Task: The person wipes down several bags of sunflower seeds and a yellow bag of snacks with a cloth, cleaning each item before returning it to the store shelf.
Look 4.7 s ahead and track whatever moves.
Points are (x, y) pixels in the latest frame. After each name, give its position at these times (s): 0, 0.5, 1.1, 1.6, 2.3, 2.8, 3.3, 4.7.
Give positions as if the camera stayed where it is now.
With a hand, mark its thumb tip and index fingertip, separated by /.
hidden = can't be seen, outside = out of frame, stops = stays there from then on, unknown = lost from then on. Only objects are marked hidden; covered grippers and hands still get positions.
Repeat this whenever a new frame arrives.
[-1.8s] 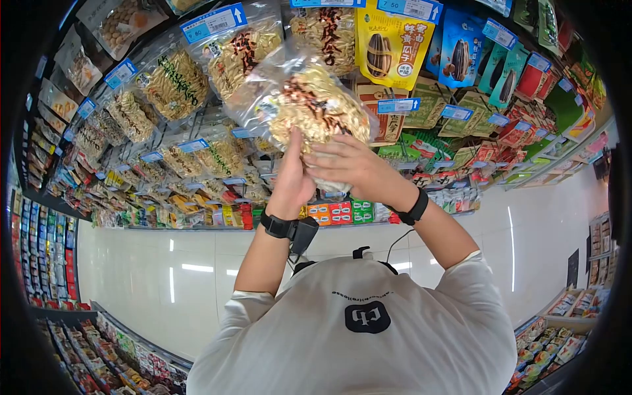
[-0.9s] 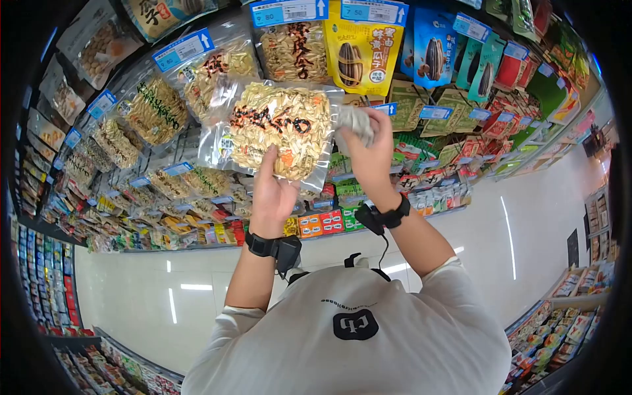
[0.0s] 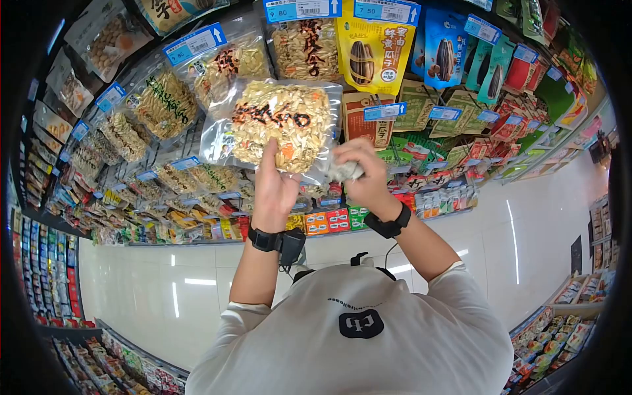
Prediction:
clear bag of pale sunflower seeds: (274, 126) (273, 123) (308, 115) (318, 129) (330, 148) (333, 155) (335, 165) (327, 143)
crumpled gray cloth: (344, 168) (338, 180) (358, 158) (376, 139) (367, 101) (401, 90) (354, 114) (324, 164)
left hand: (269, 140)/(283, 131) (280, 141)/(290, 134) (296, 164)/(309, 130) (302, 159)/(285, 132) (316, 181)/(302, 155) (318, 188)/(303, 160) (321, 194)/(309, 167) (328, 188)/(313, 164)
right hand: (342, 168)/(338, 160) (349, 181)/(342, 169) (311, 168)/(324, 117) (356, 139)/(363, 116) (361, 111)/(359, 86) (381, 108)/(391, 83) (352, 128)/(348, 106) (336, 170)/(320, 153)

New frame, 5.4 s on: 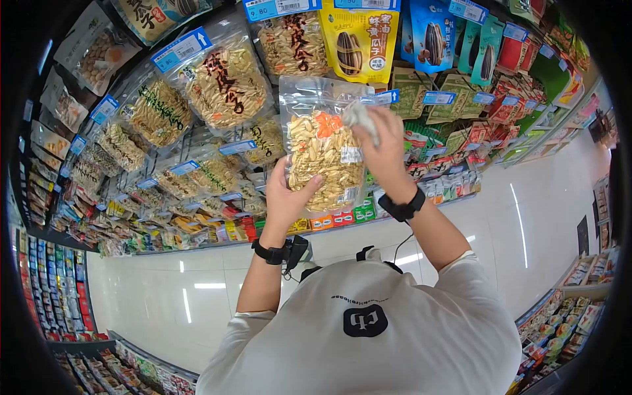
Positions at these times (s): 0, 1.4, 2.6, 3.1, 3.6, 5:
clear bag of pale sunflower seeds: (323, 146) (294, 127) (297, 122) (303, 125) (310, 112) (296, 102)
crumpled gray cloth: (360, 119) (344, 160) (295, 185) (322, 199) (343, 133) (347, 99)
left hand: (320, 175)/(304, 157) (292, 154)/(299, 141) (262, 163)/(302, 154) (284, 153)/(303, 140) (308, 161)/(300, 135) (265, 24)/outside
right hand: (357, 141)/(358, 122) (348, 168)/(349, 152) (314, 193)/(291, 182) (345, 196)/(323, 196) (336, 149)/(346, 121) (316, 113)/(323, 92)

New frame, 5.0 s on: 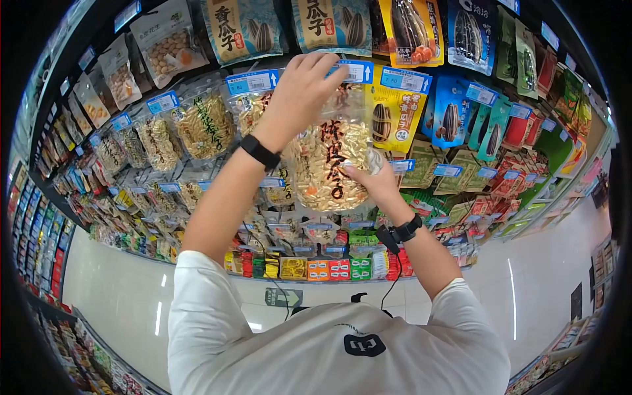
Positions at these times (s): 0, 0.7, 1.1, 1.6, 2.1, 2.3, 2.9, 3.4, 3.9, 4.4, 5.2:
clear bag of pale sunflower seeds: (332, 155) (344, 126) (345, 127) (346, 115) stops
crumpled gray cloth: (374, 161) (385, 134) (387, 132) (380, 122) (434, 161) (442, 209) (431, 287) (422, 322) (433, 315) (455, 144) (443, 103)
left hand: (330, 86)/(347, 68) (317, 68)/(337, 54) (324, 71)/(338, 59) (328, 123)/(331, 115) (310, 210)/(311, 207) (296, 253)/(297, 250) (294, 365)/(291, 366) (295, 341)/(296, 342) (294, 328)/(295, 328) (380, 158)/(377, 146) (388, 107)/(374, 98)
right hand: (348, 167)/(356, 152) (361, 136)/(368, 122) (365, 135)/(371, 122) (359, 126)/(371, 119) (423, 160)/(430, 151) (432, 209)/(439, 201) (429, 348)/(428, 347) (423, 326)/(424, 322) (426, 318)/(428, 313) (444, 148)/(449, 133) (432, 107)/(437, 94)

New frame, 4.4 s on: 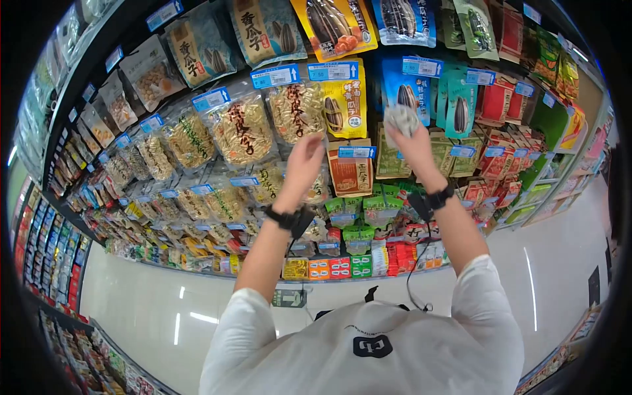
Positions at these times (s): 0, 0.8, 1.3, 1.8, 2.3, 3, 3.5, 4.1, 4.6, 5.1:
crumpled gray cloth: (401, 121) (382, 84) (384, 82) (391, 97) (351, 182) (385, 162) (378, 187) (355, 203) (368, 179) (341, 207)
yellow sunflower seed bag: (343, 104) (353, 106) (351, 113) (349, 117) (370, 172) (363, 197) (348, 188) (340, 180) (348, 185) (348, 179)
left hand: (323, 146)/(321, 136) (330, 99)/(321, 94) (326, 98)/(314, 93) (335, 111)/(327, 100) (360, 189)/(346, 168) (363, 203)/(351, 183) (346, 195)/(334, 181) (333, 192)/(339, 186) (327, 190)/(339, 186) (323, 186)/(344, 184)
right hand: (388, 127)/(395, 112) (369, 90)/(375, 77) (371, 91)/(376, 74) (375, 104)/(378, 92) (362, 175)/(358, 160) (378, 173)/(380, 157) (369, 193)/(371, 181) (360, 204)/(358, 186) (363, 193)/(362, 170) (351, 212)/(341, 194)

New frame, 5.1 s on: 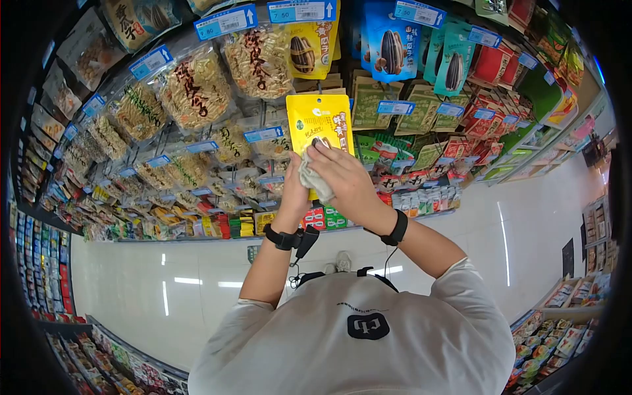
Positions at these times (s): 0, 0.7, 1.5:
crumpled gray cloth: (314, 177) (344, 156) (335, 157)
yellow sunflower seed bag: (321, 141) (296, 123) (287, 106)
left hand: (291, 150)/(316, 144) (294, 130)/(301, 124) (284, 115)/(290, 106)
right hand: (325, 181)/(313, 162) (354, 158)/(342, 143) (335, 156)/(327, 142)

